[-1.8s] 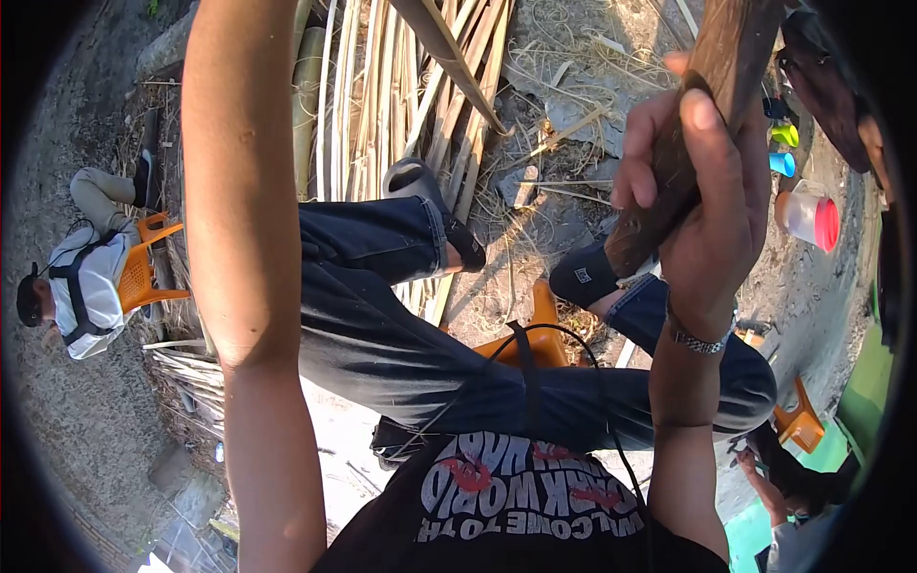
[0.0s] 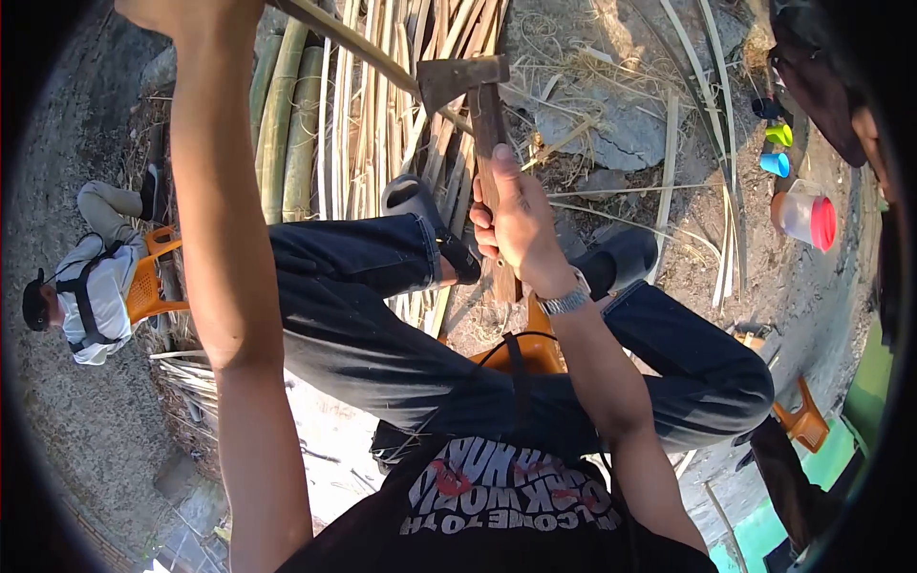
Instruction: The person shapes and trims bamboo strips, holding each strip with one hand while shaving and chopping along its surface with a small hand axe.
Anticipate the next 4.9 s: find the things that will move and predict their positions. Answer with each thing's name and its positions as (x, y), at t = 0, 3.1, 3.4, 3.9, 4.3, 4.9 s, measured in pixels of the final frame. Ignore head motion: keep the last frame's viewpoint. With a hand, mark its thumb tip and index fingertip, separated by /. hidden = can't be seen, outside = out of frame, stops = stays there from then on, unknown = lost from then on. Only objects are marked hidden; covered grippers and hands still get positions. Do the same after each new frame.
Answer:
small hand axe with wooden handle: (487, 136) (528, 124) (515, 143) (523, 149) (508, 184) (538, 138)
long split bamboo strip: (344, 37) (362, 64) (340, 48) (376, 61) (351, 57) hidden
right hand: (498, 143)/(481, 198) (520, 161)/(489, 178) (509, 141)/(520, 177) (520, 145)/(521, 182) (508, 166)/(506, 196) (538, 128)/(525, 157)

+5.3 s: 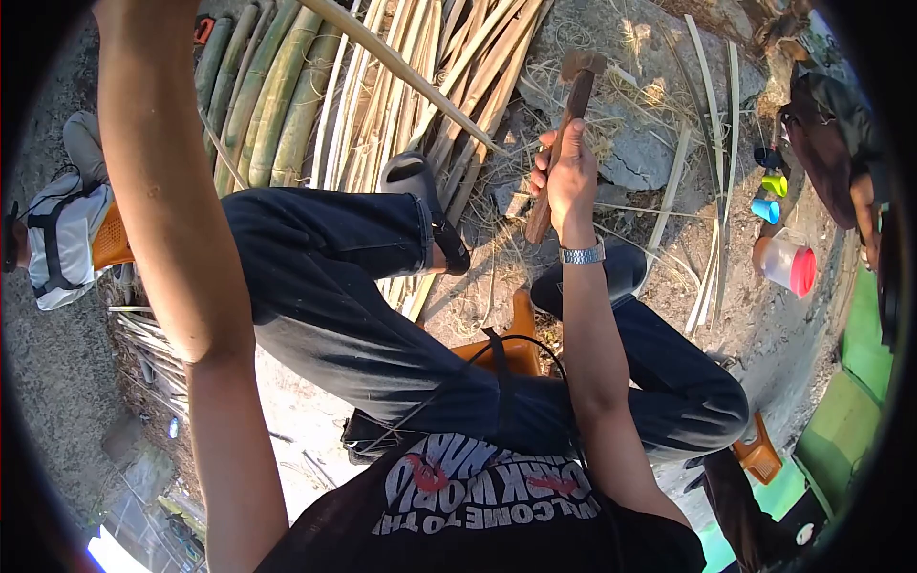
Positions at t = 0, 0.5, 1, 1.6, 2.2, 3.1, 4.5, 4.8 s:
small hand axe with wooden handle: (570, 122) (585, 109) (657, 246) (564, 205) (536, 199) (515, 218) (573, 201) (571, 238)
long split bamboo strip: hidden hidden (496, 266) (392, 128) (398, 83) (352, 95) (379, 152) (385, 146)
right hand: (581, 116)/(545, 141) (600, 111)/(566, 149) (662, 262)/(614, 275) (572, 217)/(549, 249) (536, 204)/(526, 235) (519, 206)/(510, 238) (557, 234)/(563, 233) (583, 270)/(585, 237)

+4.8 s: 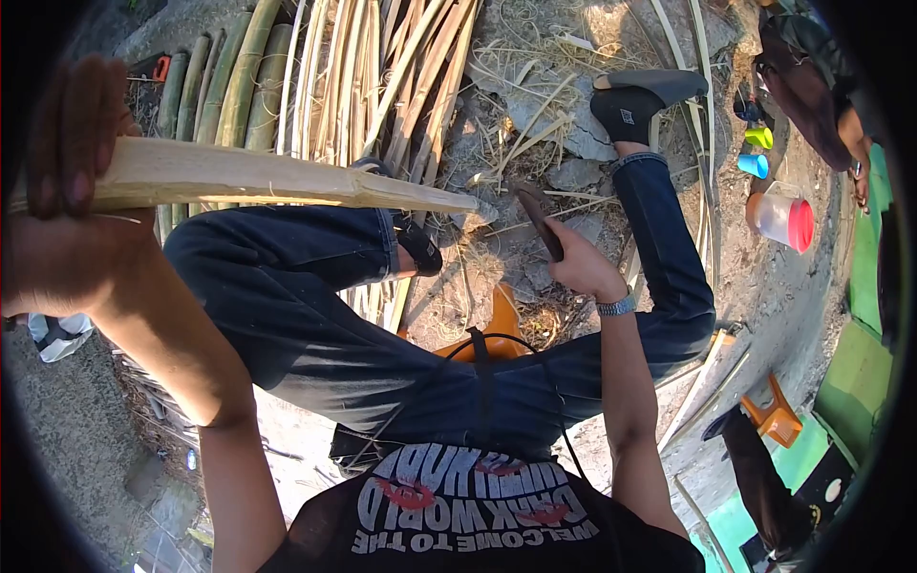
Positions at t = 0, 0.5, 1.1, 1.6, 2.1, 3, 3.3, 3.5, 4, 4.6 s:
small hand axe with wooden handle: (539, 222) (539, 212) (571, 97) (515, 185) (500, 190) (487, 221) (493, 239) (499, 230) (562, 200) (482, 184)
long split bamboo strip: (236, 176) (248, 167) (261, 181) (234, 219) (238, 219) (199, 239) (187, 261) (192, 266) (240, 142) (262, 62)
right hand: (555, 254)/(554, 218) (552, 195)/(553, 194) (670, 72)/(652, 107) (555, 165)/(548, 184) (550, 155)/(535, 183) (514, 210)/(520, 200) (518, 260)/(526, 247) (508, 253)/(527, 256) (548, 223)/(552, 231) (495, 211)/(471, 252)

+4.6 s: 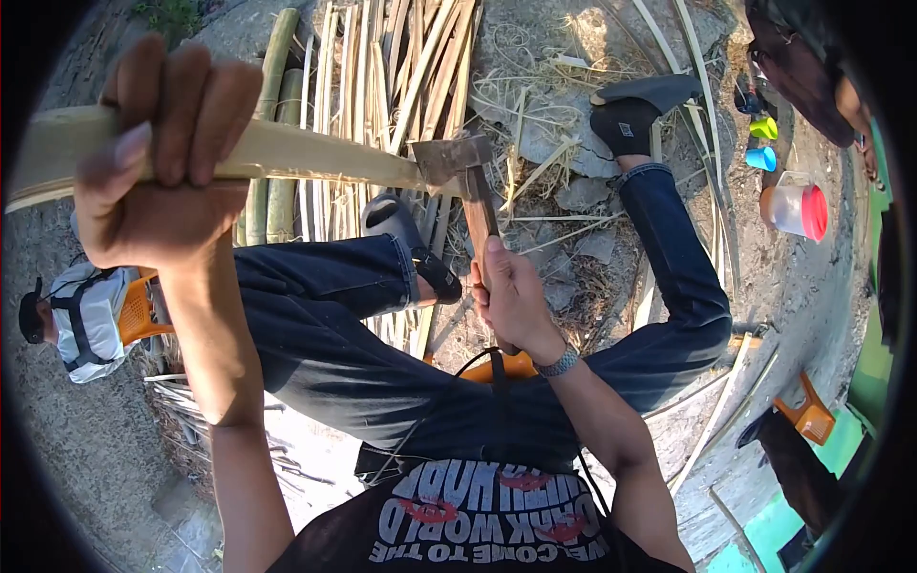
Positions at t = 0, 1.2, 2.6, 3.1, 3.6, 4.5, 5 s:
small hand axe with wooden handle: (479, 215) (509, 189) (520, 184) (480, 223) (487, 217) (478, 232) (473, 232)
long split bamboo strip: (265, 149) (315, 139) (337, 139) (339, 138) (329, 139) (291, 142) (281, 158)
left hand: (122, 164)/(135, 143) (148, 119)/(159, 100) (114, 160)/(119, 134) (152, 179)/(146, 133) (138, 188)/(137, 142) (121, 146)/(120, 133) (117, 191)/(116, 169)
right hand: (491, 238)/(475, 277) (510, 251)/(488, 260) (514, 223)/(504, 263) (476, 230)/(487, 262) (481, 225)/(490, 253) (476, 233)/(480, 264) (477, 230)/(483, 260)

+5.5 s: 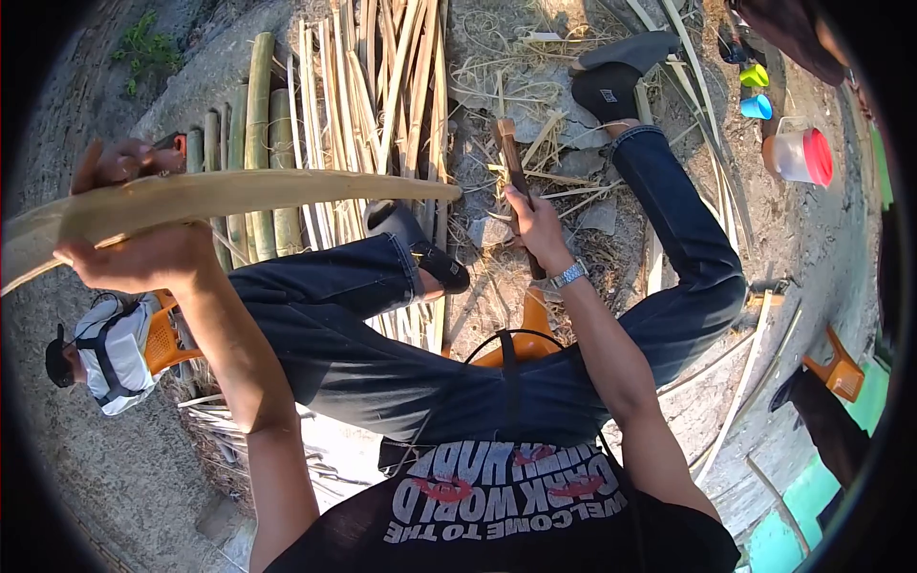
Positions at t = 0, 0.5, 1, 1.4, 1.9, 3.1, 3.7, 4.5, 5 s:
small hand axe with wooden handle: (516, 175) (507, 189) (469, 190) (465, 214) (468, 210) (707, 155) (474, 194) (477, 199) (522, 224)
long split bamboo strip: (229, 193) (236, 182) (236, 143) (220, 164) (234, 141) (262, 112) (251, 139) (251, 145) (231, 156)
left hand: (55, 246)/(108, 145) (55, 303)/(89, 171) (41, 235)/(135, 89) (48, 264)/(136, 136) (35, 221)/(145, 78) (53, 131)/(148, 45) (61, 133)/(133, 66) (43, 174)/(150, 63) (50, 207)/(146, 83)
right hand: (509, 184)/(514, 219) (520, 202)/(512, 245) (495, 212)/(479, 277) (495, 224)/(501, 274) (489, 236)/(483, 290) (701, 209)/(591, 200) (492, 220)/(489, 267) (483, 211)/(496, 253) (523, 224)/(525, 258)

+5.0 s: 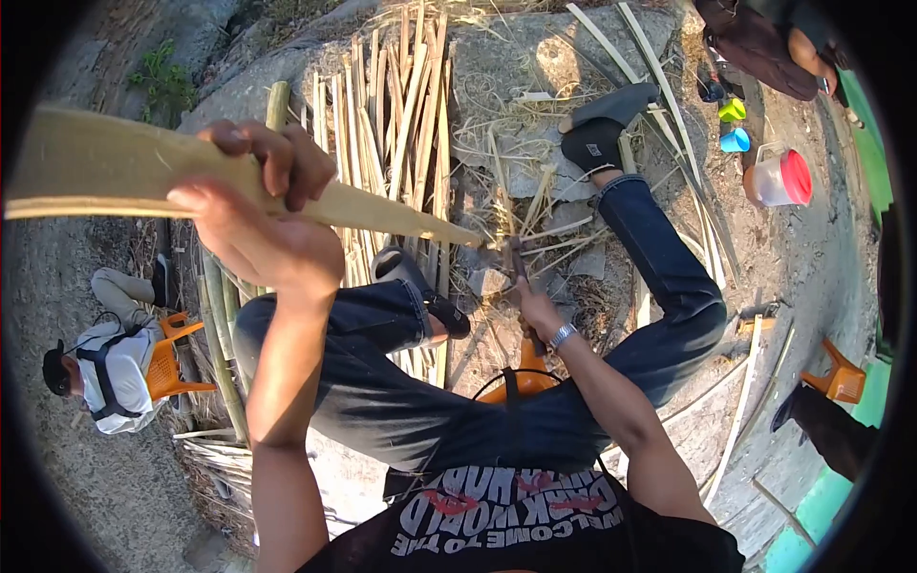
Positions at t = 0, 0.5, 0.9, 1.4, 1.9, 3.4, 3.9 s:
small hand axe with wooden handle: (519, 272) (803, 191) (727, 183) (515, 278) (490, 264) (578, 204) (586, 216)
long split bamboo strip: (322, 201) (328, 172) (322, 164) (310, 175) (308, 196) (300, 196) (317, 198)
left hand: (163, 203)/(248, 130) (162, 125)/(221, 98) (159, 136)/(235, 87) (158, 160)/(224, 117) (166, 164)/(215, 126) (156, 183)/(241, 154) (169, 192)/(244, 163)

